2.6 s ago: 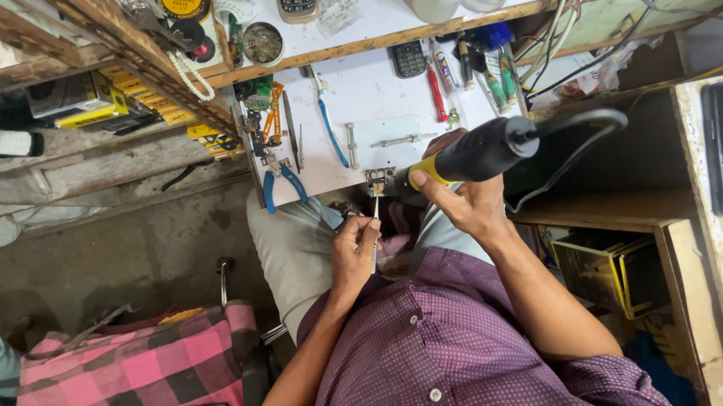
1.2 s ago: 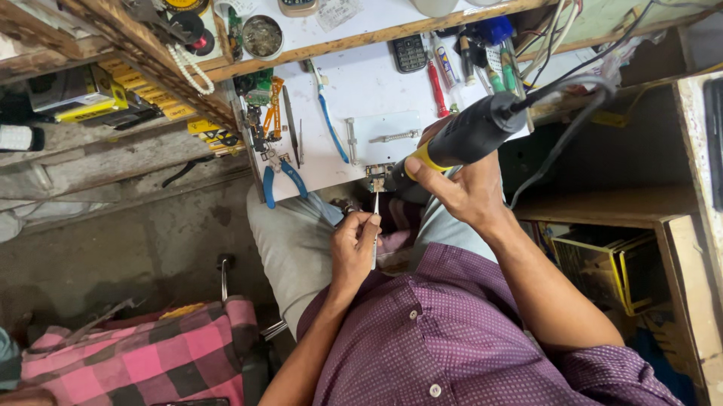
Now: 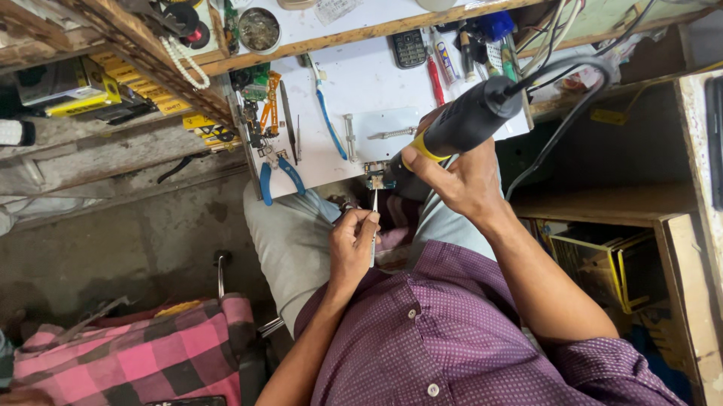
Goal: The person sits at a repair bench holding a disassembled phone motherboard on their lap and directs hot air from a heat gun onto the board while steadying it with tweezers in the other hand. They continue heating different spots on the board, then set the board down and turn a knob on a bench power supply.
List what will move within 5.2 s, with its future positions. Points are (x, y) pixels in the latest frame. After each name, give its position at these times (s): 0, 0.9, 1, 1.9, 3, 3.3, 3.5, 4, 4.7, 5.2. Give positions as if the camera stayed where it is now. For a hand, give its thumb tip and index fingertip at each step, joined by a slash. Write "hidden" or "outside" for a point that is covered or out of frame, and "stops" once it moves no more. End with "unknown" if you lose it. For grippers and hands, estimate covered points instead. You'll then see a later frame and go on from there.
black and yellow heat gun: (454, 131) (441, 133) (438, 131) (420, 127) (423, 120) (422, 122) (424, 117) (423, 116) (427, 116) (439, 114)
right hand: (407, 158)/(422, 141) (395, 158)/(411, 136) (393, 159)/(409, 137) (382, 159)/(400, 143) (382, 154)/(398, 138) (381, 154)/(398, 139) (381, 153)/(400, 140) (382, 152)/(401, 136) (386, 150)/(403, 139) (397, 146)/(412, 130)

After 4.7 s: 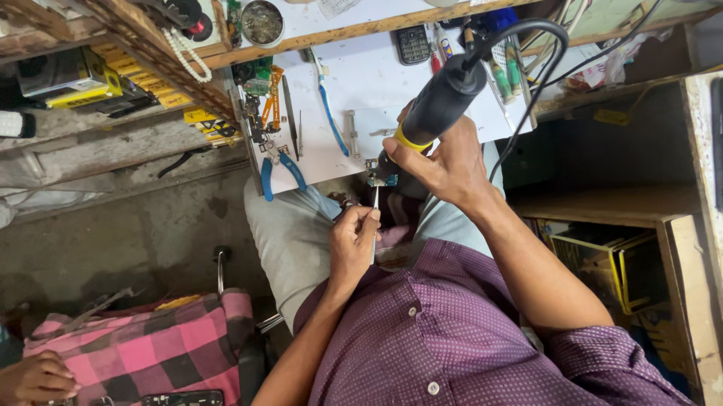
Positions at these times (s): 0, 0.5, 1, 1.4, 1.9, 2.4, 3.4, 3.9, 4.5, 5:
black and yellow heat gun: (430, 113) (443, 111) (448, 110) (449, 113) (448, 113) (456, 116) (459, 124) (458, 122) stops
right hand: (388, 147)/(406, 136) (400, 143)/(415, 128) (403, 141)/(418, 130) (404, 149)/(420, 141) (402, 150)/(419, 139) (409, 145)/(423, 134) (410, 150)/(427, 136) (410, 149)/(426, 136) (412, 147)/(426, 138) (413, 144)/(429, 131)

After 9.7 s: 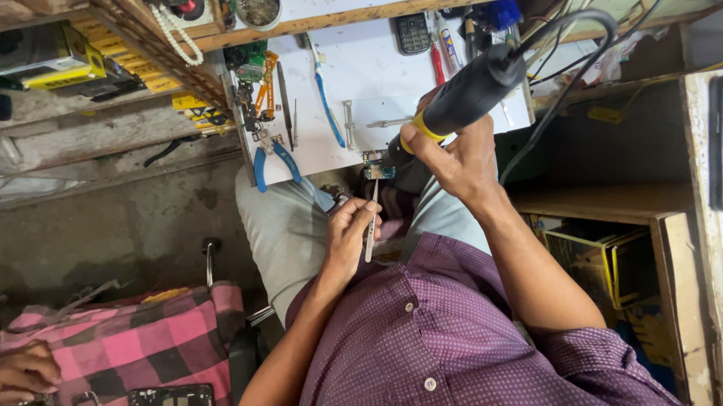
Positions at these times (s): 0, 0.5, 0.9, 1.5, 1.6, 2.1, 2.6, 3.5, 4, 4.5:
black and yellow heat gun: (454, 105) (452, 104) (450, 105) (439, 104) (440, 103) (438, 105) (438, 104) (473, 111) (472, 111) (467, 113)

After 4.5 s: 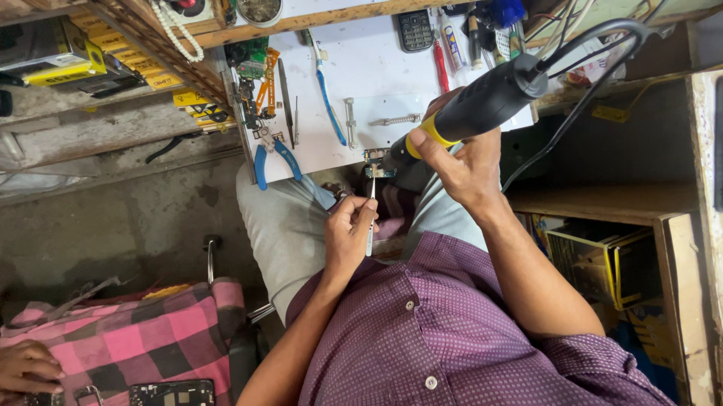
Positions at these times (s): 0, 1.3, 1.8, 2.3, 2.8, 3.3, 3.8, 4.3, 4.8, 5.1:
black and yellow heat gun: (469, 112) (435, 124) (432, 120) (422, 124) (422, 126) (426, 125) (435, 124) (441, 120) (450, 114) (458, 111)
right hand: (414, 136)/(429, 119) (392, 151)/(410, 134) (390, 149)/(408, 138) (383, 151)/(402, 141) (384, 150)/(403, 141) (386, 150)/(405, 141) (394, 148)/(411, 139) (398, 147)/(417, 126) (408, 144)/(422, 119) (414, 142)/(428, 121)

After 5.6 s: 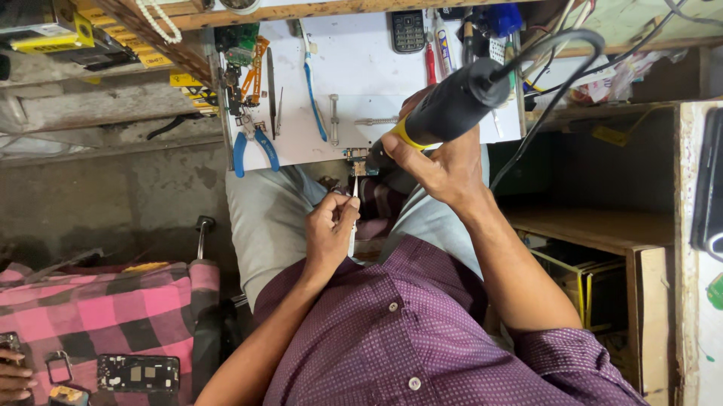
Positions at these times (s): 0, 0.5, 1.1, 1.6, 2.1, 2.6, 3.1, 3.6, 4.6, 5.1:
black and yellow heat gun: (436, 117) (440, 111) (436, 111) (423, 115) (421, 114) stops
right hand: (389, 142)/(407, 123) (390, 139)/(408, 120) (387, 141)/(406, 124) (376, 142)/(395, 121) (376, 140)/(395, 121) stops

